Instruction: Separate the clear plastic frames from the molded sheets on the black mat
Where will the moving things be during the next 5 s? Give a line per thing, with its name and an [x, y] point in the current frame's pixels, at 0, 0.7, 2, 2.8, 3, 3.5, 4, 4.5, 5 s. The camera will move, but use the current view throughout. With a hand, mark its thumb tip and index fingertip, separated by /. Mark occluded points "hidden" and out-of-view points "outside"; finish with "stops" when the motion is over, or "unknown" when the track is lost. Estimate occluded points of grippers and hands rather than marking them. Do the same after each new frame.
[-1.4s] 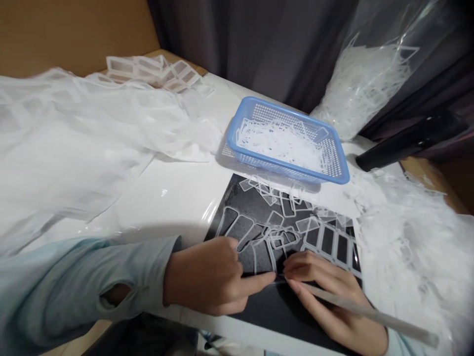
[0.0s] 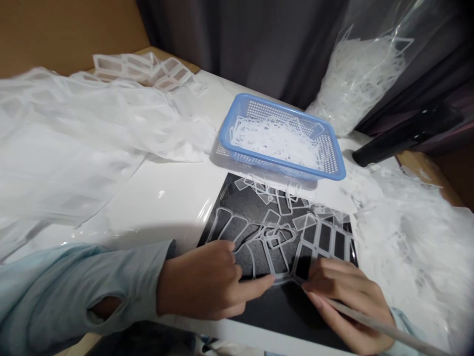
long flat metal tool: [374, 324] [437, 305] [384, 281] [344, 262] [345, 266] [324, 312] [413, 297] outside outside
molded sheet of clear plastic frames: [289, 255] [283, 274] [281, 283] [282, 266] [279, 263] [272, 253] [284, 259] stops
thin clear plastic scrap strip: hidden hidden hidden hidden hidden [282, 238] [319, 224] [376, 218] outside
left hand: [245, 295]/[272, 278] [228, 321]/[227, 319] [222, 281]/[211, 275] [283, 301]/[277, 272] [280, 298]/[275, 270] [279, 293]/[275, 270] [282, 293]/[275, 274] stops
right hand: [315, 293]/[303, 298] [346, 269]/[345, 276] [326, 248]/[318, 245] [303, 257]/[294, 254] [300, 259]/[293, 257] [295, 266]/[284, 262] [343, 228]/[341, 214] [448, 217]/[457, 207] outside

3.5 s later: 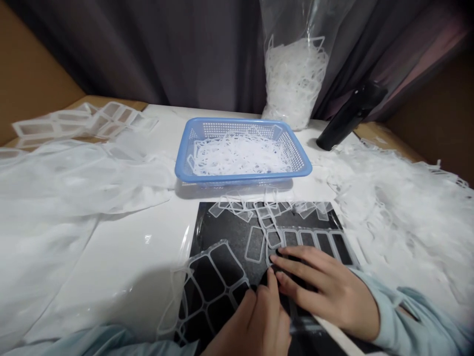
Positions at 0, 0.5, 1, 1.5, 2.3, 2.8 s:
long flat metal tool: [332, 330] [402, 284] [452, 227] [469, 205] [354, 258] [373, 336]
molded sheet of clear plastic frames: [267, 277] [278, 283] [279, 282] [280, 282] [276, 276] [275, 275]
thin clear plastic scrap strip: [271, 257] [300, 230] [347, 208] [423, 157] hidden hidden
left hand: [286, 320]/[275, 294] [287, 322]/[276, 299] [287, 324]/[276, 300] [286, 323]/[276, 302] [291, 326]/[292, 287] [292, 327]/[293, 292]
right hand: [290, 286]/[281, 283] [324, 226]/[315, 215] [404, 189]/[406, 180] [433, 183]/[440, 170] [305, 259]/[308, 271] [304, 280]/[296, 281]

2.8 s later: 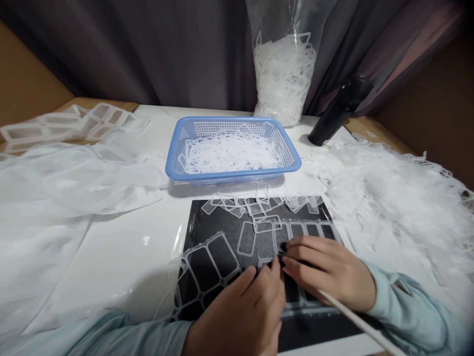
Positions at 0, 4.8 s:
long flat metal tool: [352, 316] outside
molded sheet of clear plastic frames: [265, 267] [266, 290]
right hand: [291, 269]/[284, 271] [293, 318]/[309, 331]

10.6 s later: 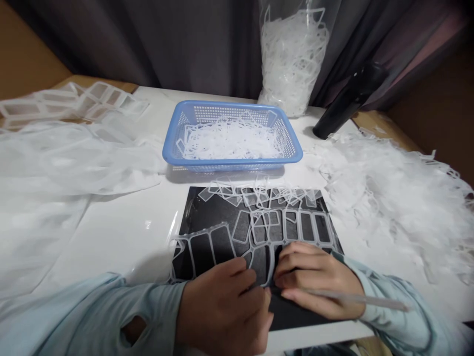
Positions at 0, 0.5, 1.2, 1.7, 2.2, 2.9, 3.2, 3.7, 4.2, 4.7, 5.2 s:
long flat metal tool: [347, 298] [347, 313] [331, 322] [324, 335] [353, 304] [345, 294] [346, 296] [352, 308] [354, 303] [341, 317] [335, 312]
left hand: [270, 306]/[254, 313] [270, 310]/[257, 310] [270, 307]/[253, 313] [268, 309]/[255, 313] [269, 308]/[252, 315] [270, 312]/[266, 297] [269, 311]/[266, 299] [269, 311]/[266, 298] [269, 324]/[265, 310] [270, 330]/[255, 321] [266, 334]/[251, 326]
right hand: [287, 295]/[279, 294] [284, 295]/[277, 299] [283, 289]/[281, 302] [278, 297]/[278, 295] [283, 292]/[274, 289] [284, 290]/[273, 289] [285, 291]/[274, 289] [285, 288]/[275, 292] [289, 289]/[281, 295] [281, 300]/[273, 287] [285, 283]/[275, 274]

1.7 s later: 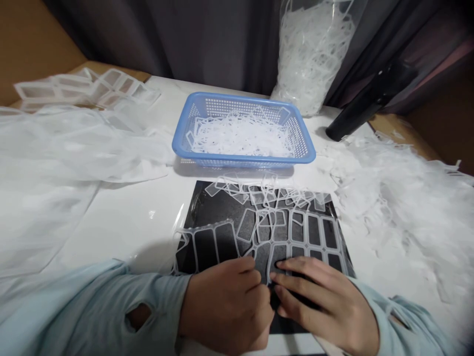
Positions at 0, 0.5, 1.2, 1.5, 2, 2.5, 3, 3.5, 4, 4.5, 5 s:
long flat metal tool: [330, 346] [364, 318] [356, 307] [357, 309] [363, 322] [365, 317] [350, 330] [342, 324] [424, 238] [365, 245] [351, 265]
left hand: [270, 311]/[256, 315] [271, 311]/[254, 317] [271, 315]/[268, 299] [271, 313]/[268, 301] [271, 313]/[268, 299] [270, 327]/[266, 312] [270, 333]/[256, 322] [265, 336]/[251, 327] [264, 334]/[252, 325] [270, 325]/[270, 321] [269, 297]/[283, 274]
right hand: [281, 301]/[281, 299] [288, 297]/[278, 292] [289, 295]/[277, 292] [290, 296]/[278, 293] [290, 293]/[279, 295] [293, 294]/[284, 300] [285, 304]/[277, 290] [289, 287]/[280, 277] [381, 211]/[376, 196] [308, 242]/[303, 247] [296, 258]/[287, 256]

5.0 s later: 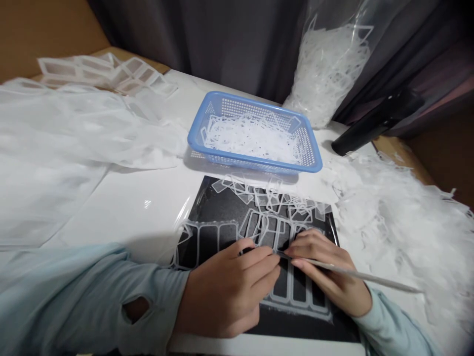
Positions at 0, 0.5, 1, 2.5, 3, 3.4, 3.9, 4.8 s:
long flat metal tool: [350, 273] [332, 317] [425, 247] [340, 317] [340, 315] [351, 271] stops
left hand: [265, 297]/[280, 277] [265, 295]/[278, 276] [265, 296]/[279, 278] [262, 291]/[268, 289] [261, 289]/[271, 286] [265, 296]/[286, 273] [265, 295]/[286, 270] [267, 295]/[288, 268]
right hand: [296, 262]/[287, 258] [291, 271]/[274, 257] [385, 213]/[382, 201] [292, 271]/[282, 259] [296, 267]/[282, 253] [299, 259]/[287, 257] [297, 258]/[287, 256] [296, 255]/[289, 260]

